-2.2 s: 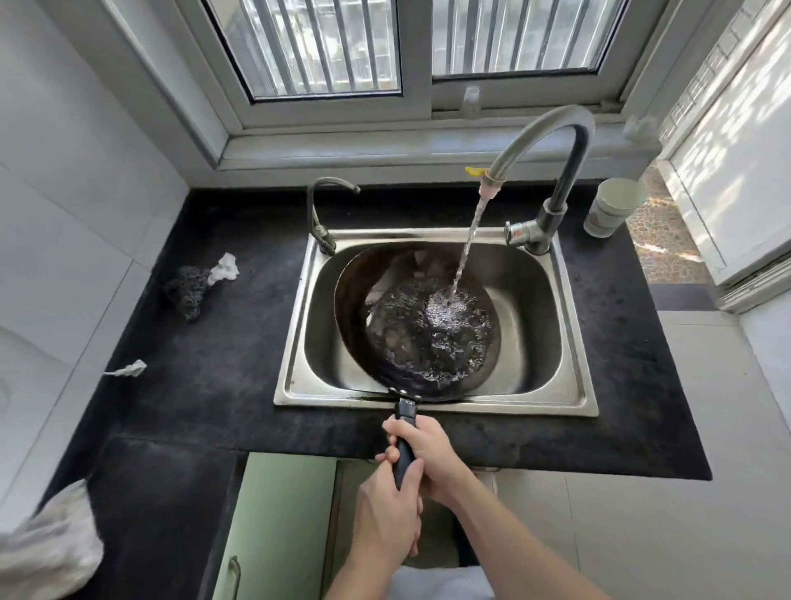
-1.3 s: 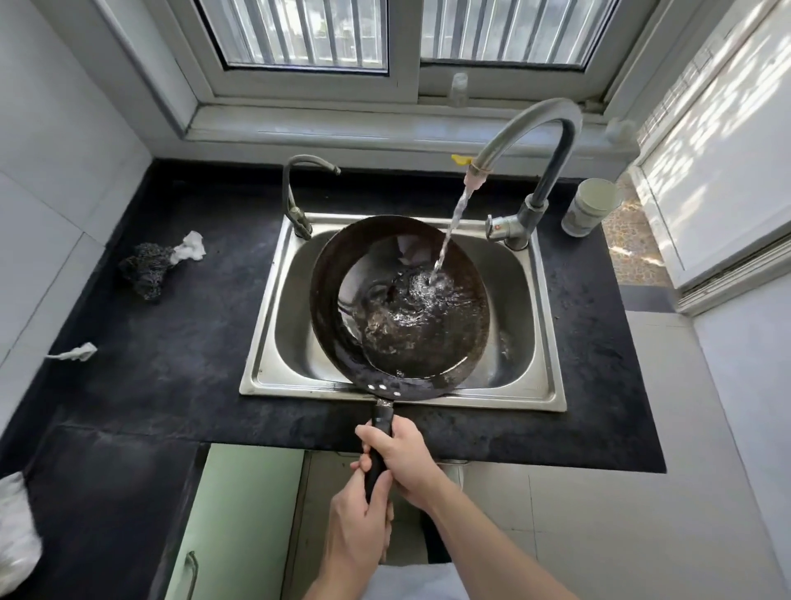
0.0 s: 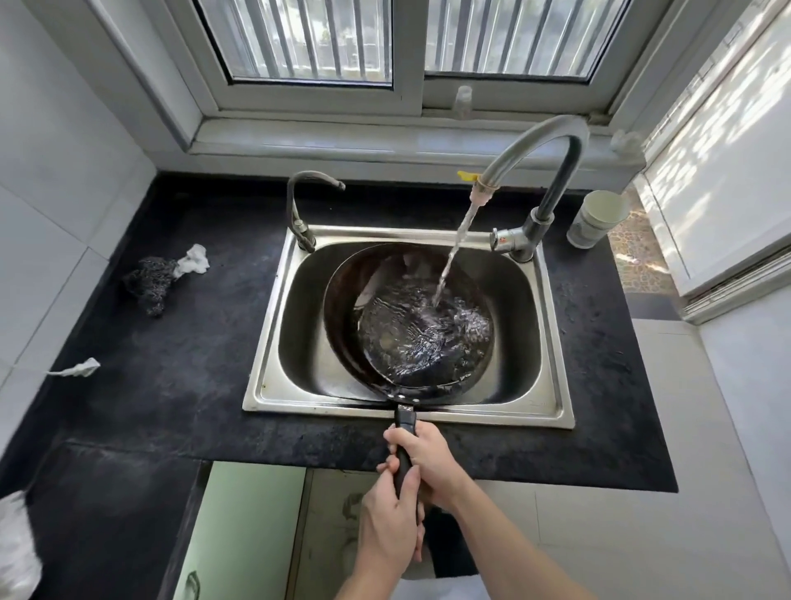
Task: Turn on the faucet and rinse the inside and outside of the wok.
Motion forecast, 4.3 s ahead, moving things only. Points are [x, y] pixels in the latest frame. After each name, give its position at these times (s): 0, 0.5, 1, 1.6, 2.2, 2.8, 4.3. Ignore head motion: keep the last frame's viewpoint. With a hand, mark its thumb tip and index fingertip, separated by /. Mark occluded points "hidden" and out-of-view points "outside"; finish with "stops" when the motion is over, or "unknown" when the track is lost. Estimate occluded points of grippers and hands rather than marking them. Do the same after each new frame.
dark wok with black handle: [409, 323] [423, 328] [397, 323] [428, 327] [396, 330] [392, 323] [334, 333]
left hand: [410, 470]/[413, 489] [408, 456]/[416, 488] [408, 472]/[419, 480] [422, 464]/[433, 473] [396, 476]/[404, 483] [404, 472]/[406, 505] [366, 483]/[403, 514]
right hand: [386, 440]/[392, 445] [392, 430]/[398, 440] [384, 437]/[390, 440] [403, 435]/[408, 438] [370, 444]/[377, 448] [365, 438]/[379, 451] [337, 454]/[341, 468]

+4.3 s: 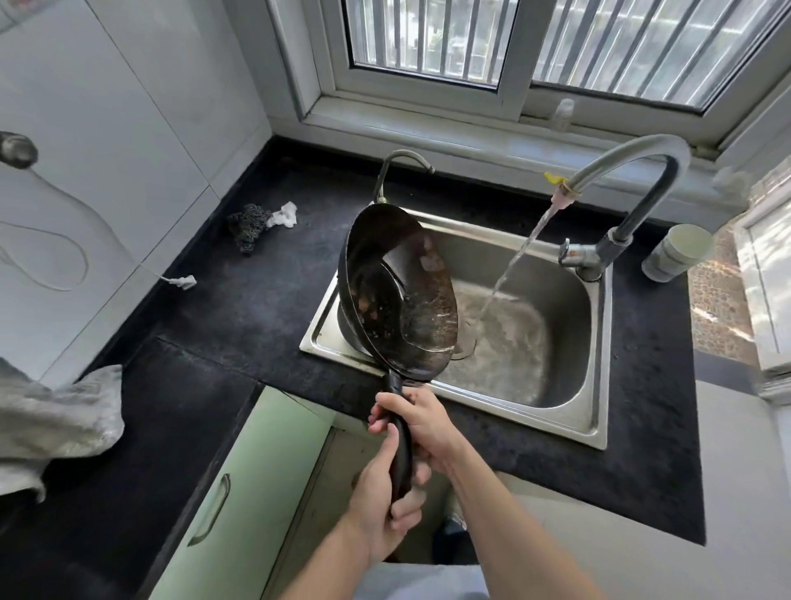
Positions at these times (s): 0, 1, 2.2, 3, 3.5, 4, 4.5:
dark wok with black handle: [398, 294] [405, 278] [438, 331] [497, 312] [510, 310] [520, 317] [503, 326]
left hand: [398, 429]/[424, 465] [393, 432]/[398, 468] [420, 450]/[419, 476] [478, 408]/[480, 436] [491, 397]/[487, 420] [482, 400]/[465, 401] [463, 412]/[451, 440]
right hand: [375, 401]/[376, 414] [367, 398]/[374, 406] [394, 405]/[403, 419] [453, 364]/[463, 380] [469, 357]/[477, 374] [472, 359]/[475, 373] [442, 370]/[449, 387]

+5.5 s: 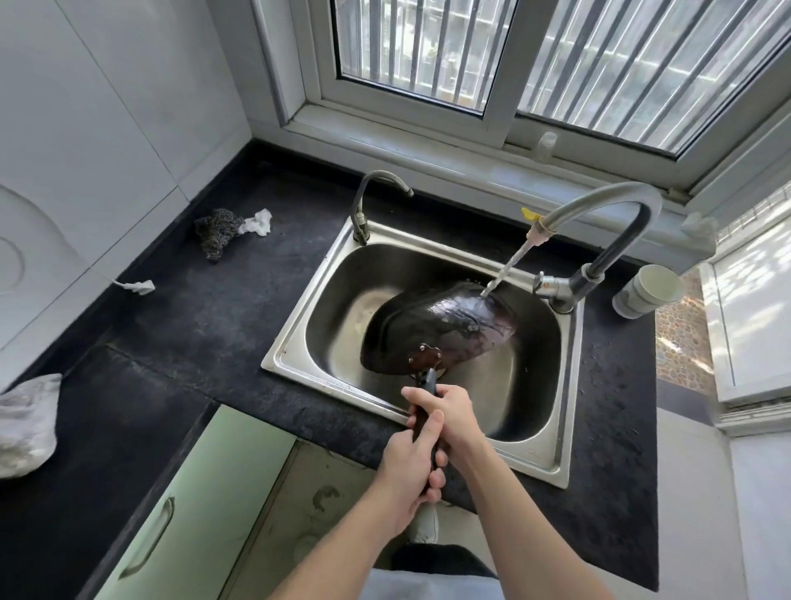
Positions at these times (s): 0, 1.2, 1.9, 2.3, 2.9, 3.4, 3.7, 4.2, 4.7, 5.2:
dark wok with black handle: [439, 330] [436, 372] [478, 341] [479, 336] [434, 336] [454, 349] [485, 344] [477, 362] [445, 360] [431, 330]
left hand: [440, 416]/[445, 446] [394, 523]/[378, 540] [452, 458]/[441, 462] [457, 436]/[443, 445] [426, 458]/[417, 476] [408, 475]/[396, 453] [420, 458]/[403, 423] [426, 466]/[408, 469] [413, 485]/[407, 499] [410, 463]/[406, 465]
right hand: [404, 394]/[416, 407] [369, 456]/[374, 465] [422, 404]/[428, 411] [421, 387]/[430, 401] [387, 409]/[394, 416] [392, 421]/[393, 420] [415, 406]/[418, 407] [413, 406]/[412, 422] [387, 427]/[388, 437] [391, 405]/[376, 406]

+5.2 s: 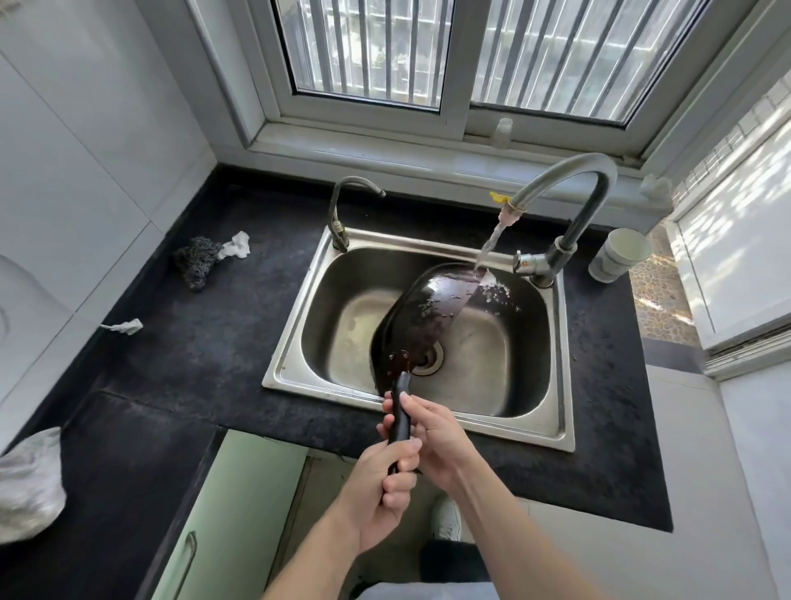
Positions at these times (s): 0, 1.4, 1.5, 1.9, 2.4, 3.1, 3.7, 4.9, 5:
dark wok with black handle: [423, 320] [442, 333] [437, 334] [433, 329] [432, 325] [435, 327] [430, 332] [418, 331] [407, 331]
left hand: [423, 449]/[419, 452] [420, 442]/[427, 467] [421, 440]/[427, 467] [419, 457]/[421, 480] [421, 459]/[424, 484] [419, 458]/[422, 480] [420, 466]/[420, 486] [404, 482]/[401, 508] [397, 485]/[394, 512]
right hand: [396, 399]/[382, 403] [388, 424]/[405, 426] [387, 419]/[402, 428] [427, 397]/[435, 422] [506, 264]/[527, 241] [532, 244]/[549, 237] [446, 387]/[452, 394] [373, 426]/[383, 444] [364, 431]/[373, 447]

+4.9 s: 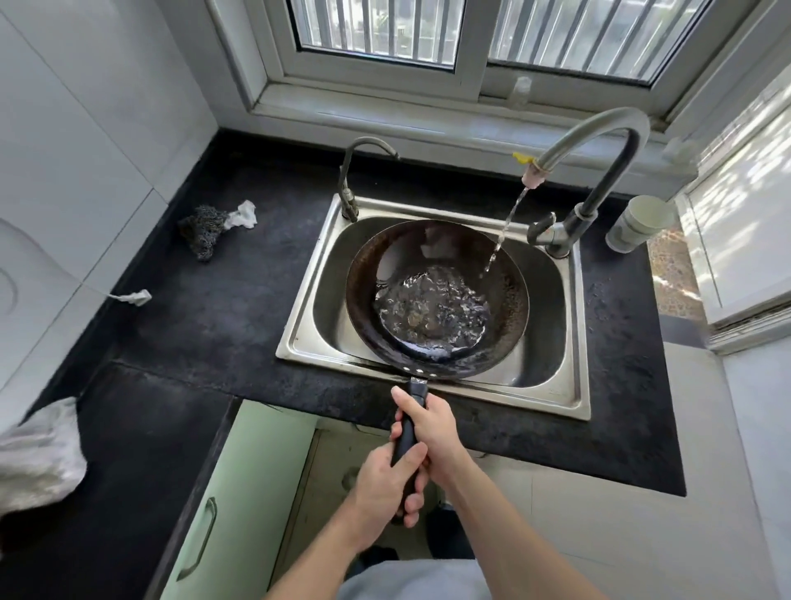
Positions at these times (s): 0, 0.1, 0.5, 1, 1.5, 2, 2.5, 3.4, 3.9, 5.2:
dark wok with black handle: [436, 299] [426, 299] [431, 300] [448, 290] [423, 304] [433, 287] [442, 303] [469, 304] [432, 285] [420, 264]
left hand: [426, 448]/[422, 473] [418, 450]/[416, 477] [406, 464]/[406, 485] [430, 431]/[431, 458] [418, 458]/[418, 485] [426, 432]/[427, 460] [437, 452]/[437, 481] [452, 444]/[451, 471] [409, 427]/[405, 464] [390, 419]/[385, 441]
right hand: [391, 394]/[402, 412] [382, 399]/[392, 414] [379, 414]/[385, 423] [400, 393]/[407, 402] [386, 415]/[393, 424] [392, 396]/[400, 407] [404, 413]/[410, 420] [421, 408]/[428, 414] [381, 378]/[383, 396] [352, 375]/[361, 384]

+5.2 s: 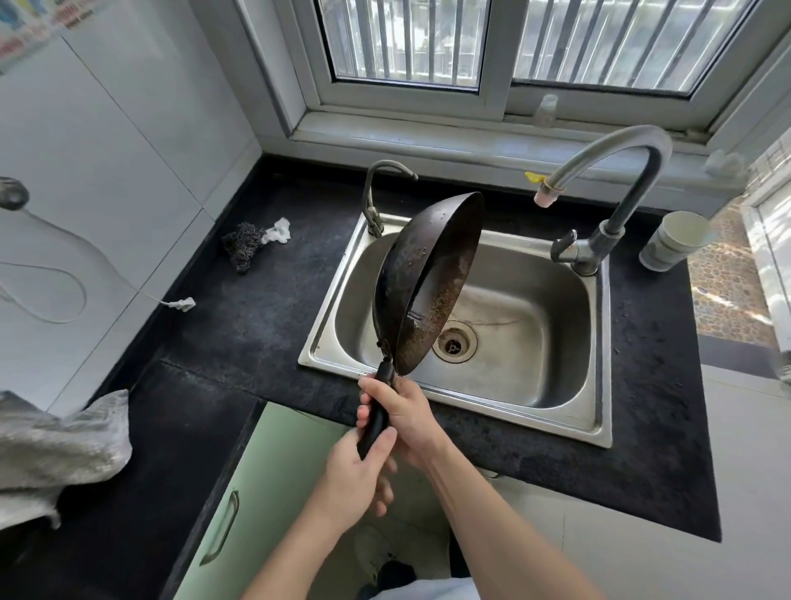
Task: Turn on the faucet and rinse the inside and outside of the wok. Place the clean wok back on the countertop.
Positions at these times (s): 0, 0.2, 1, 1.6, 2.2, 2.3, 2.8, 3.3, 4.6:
dark wok with black handle: [428, 281] [422, 277] [443, 288] [433, 284] [423, 293] [426, 290] [425, 304] [378, 317] hidden
left hand: [391, 429]/[387, 451] [386, 429]/[386, 462] [386, 425]/[376, 427] [401, 433]/[399, 454] [410, 448]/[412, 467] [402, 439]/[406, 466] [396, 470]/[395, 515] [403, 491]/[417, 534] unknown
right hand: [359, 384]/[367, 393] [356, 386]/[357, 395] [359, 387]/[372, 400] [369, 379]/[379, 393] [376, 405]/[386, 403] [375, 405]/[385, 402] [366, 421]/[377, 447] [361, 454]/[380, 471] unknown

